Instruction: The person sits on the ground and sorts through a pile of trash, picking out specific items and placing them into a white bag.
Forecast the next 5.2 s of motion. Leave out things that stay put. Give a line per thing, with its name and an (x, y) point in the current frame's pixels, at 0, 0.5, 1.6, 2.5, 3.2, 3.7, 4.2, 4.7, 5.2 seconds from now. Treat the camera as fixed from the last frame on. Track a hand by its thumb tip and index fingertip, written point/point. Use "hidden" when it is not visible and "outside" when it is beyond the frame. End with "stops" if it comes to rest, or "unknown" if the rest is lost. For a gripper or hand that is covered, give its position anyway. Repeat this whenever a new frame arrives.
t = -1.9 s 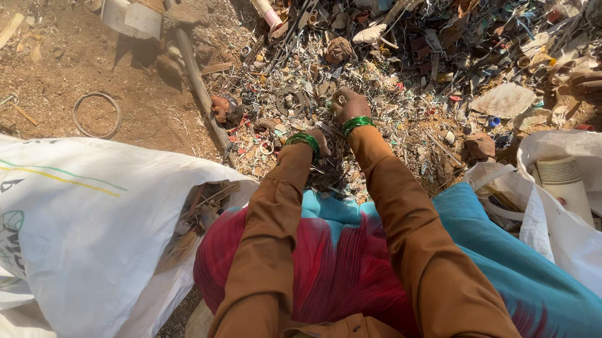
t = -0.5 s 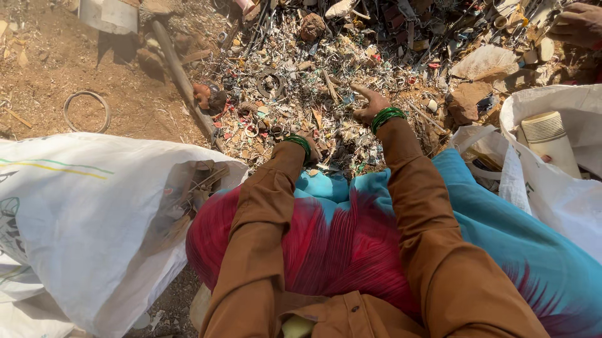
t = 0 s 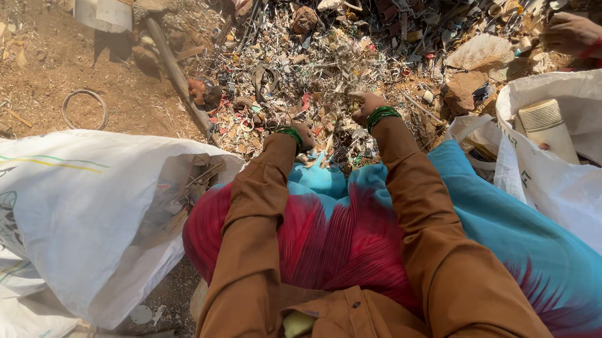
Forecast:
left hand: (308, 140)/(304, 138) (299, 119)/(299, 109) (286, 84)/(283, 83) (252, 132)/(255, 128) (228, 128)/(230, 113) (267, 105)/(270, 97) (273, 120)/(272, 113) (278, 119)/(278, 107) (319, 210)/(313, 199)
right hand: (358, 123)/(351, 104) (366, 115)/(376, 94) (351, 106)/(361, 88) (322, 104)/(317, 106) (312, 115)/(305, 104) (413, 90)/(408, 67) (356, 108)/(357, 88) (398, 135)/(394, 109) (408, 123)/(399, 104)

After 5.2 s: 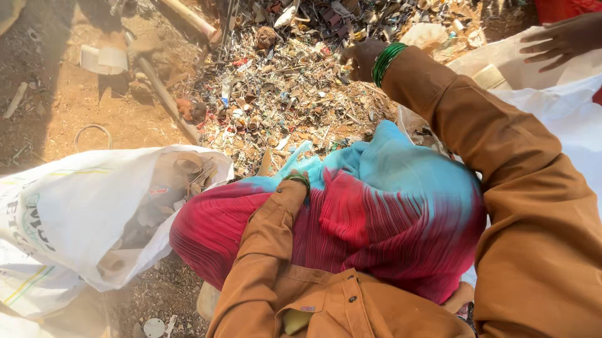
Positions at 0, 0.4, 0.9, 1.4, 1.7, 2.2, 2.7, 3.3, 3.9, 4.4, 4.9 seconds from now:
left hand: (306, 186)/(300, 178) (326, 196)/(322, 193) (321, 179)/(319, 178) (287, 124)/(279, 108) (288, 121)/(281, 110) (291, 124)/(284, 110) (291, 118)/(290, 116) (263, 117)/(262, 109) (282, 125)/(274, 115) (281, 127)/(275, 124) (289, 125)/(283, 126)
right hand: (352, 77)/(343, 63) (344, 142)/(336, 141) (316, 148)/(312, 146) (327, 68)/(318, 41) (322, 106)/(296, 107) (342, 80)/(329, 74) (347, 101)/(342, 99) (306, 112)/(290, 115) (291, 105)/(280, 106) (317, 74)/(323, 75) (314, 110)/(301, 103)

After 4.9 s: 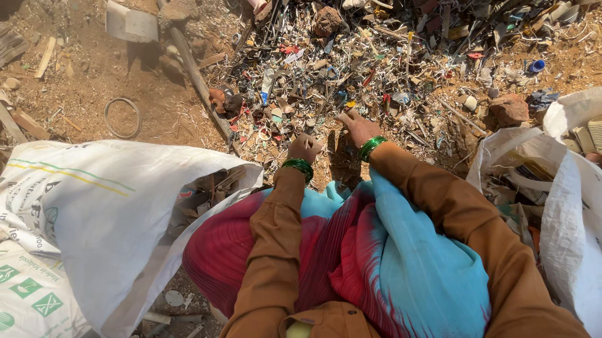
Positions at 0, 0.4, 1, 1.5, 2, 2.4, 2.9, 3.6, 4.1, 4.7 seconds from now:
handful of small scrap pieces: hidden hidden hidden hidden hidden hidden (429, 158) outside (142, 248) hidden
left hand: (321, 143)/(313, 142) (323, 131)/(316, 124) (334, 138)/(332, 122) (334, 131)/(328, 124) (332, 133)/(328, 121) (333, 143)/(331, 133) (310, 155)/(309, 147) outside (115, 246)/(108, 238) (272, 165)/(253, 140)
right hand: (353, 135)/(340, 122) (366, 133)/(349, 115) (363, 91)/(359, 81) (391, 91)/(393, 99) (372, 108)/(378, 96) (356, 148)/(354, 137) (438, 178)/(448, 169) outside (137, 217)/(156, 206) (349, 126)/(356, 117)

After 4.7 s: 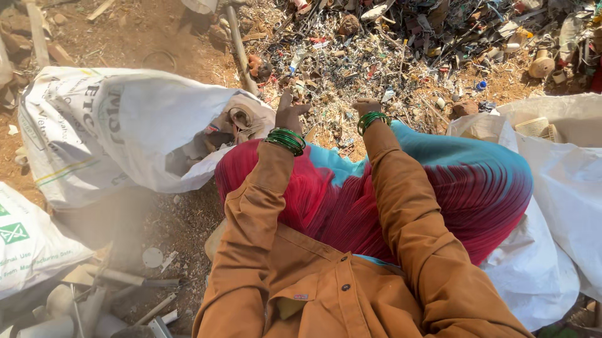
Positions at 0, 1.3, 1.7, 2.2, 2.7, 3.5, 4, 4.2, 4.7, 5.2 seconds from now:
thin wooden stick: hidden hidden hidden hidden (382, 116) (381, 110) (380, 76) stops
left hand: (305, 108)/(288, 92) (332, 125)/(333, 112) (325, 118)/(326, 116) (341, 126)/(340, 128) (363, 119)/(366, 116) (359, 120)/(359, 120) (378, 121)/(382, 119) (361, 100)/(367, 92) (391, 135)/(392, 132) (387, 142)/(391, 137)
right hand: (360, 96)/(363, 93) (397, 91)/(391, 92) (412, 81)/(416, 81) (399, 100)/(399, 92) (393, 110)/(397, 106) (401, 117)/(397, 114) (396, 125)/(399, 122) (417, 105)/(417, 108) (423, 117)/(424, 115) (433, 109)/(441, 103)

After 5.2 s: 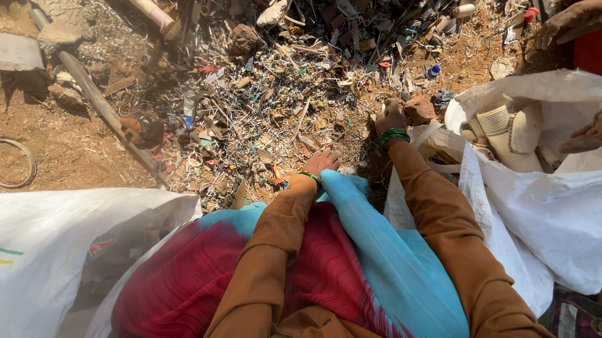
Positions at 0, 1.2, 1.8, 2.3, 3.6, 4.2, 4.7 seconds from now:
left hand: (336, 168)/(340, 160) (283, 160)/(277, 158) (254, 173)/(249, 169) (217, 161)/(217, 154) (275, 158)/(269, 146) (248, 164)/(242, 160) (239, 169)/(240, 159)
right hand: (383, 113)/(390, 103) (293, 119)/(281, 99) (278, 185)/(265, 173) (270, 166)/(261, 160) (248, 97)/(238, 92) (269, 133)/(251, 120) (286, 129)/(269, 114)

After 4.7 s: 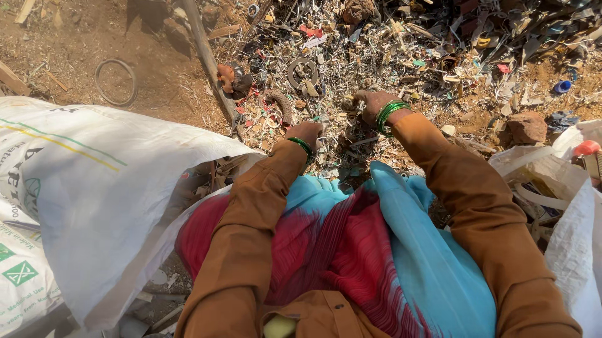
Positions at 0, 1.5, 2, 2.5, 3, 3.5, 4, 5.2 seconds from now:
left hand: (312, 140)/(314, 131) (341, 101)/(341, 91) (336, 89)/(337, 87) (364, 80)/(382, 70) (348, 75)/(345, 68) (351, 94)/(343, 84) (362, 74)/(358, 73) (379, 97)/(388, 85)
right hand: (371, 112)/(357, 93) (407, 76)/(407, 67) (405, 86)/(407, 79) (403, 82)/(404, 100) (396, 129)/(400, 124) (379, 70)/(381, 64) (414, 61)/(421, 46) (420, 74)/(422, 69)

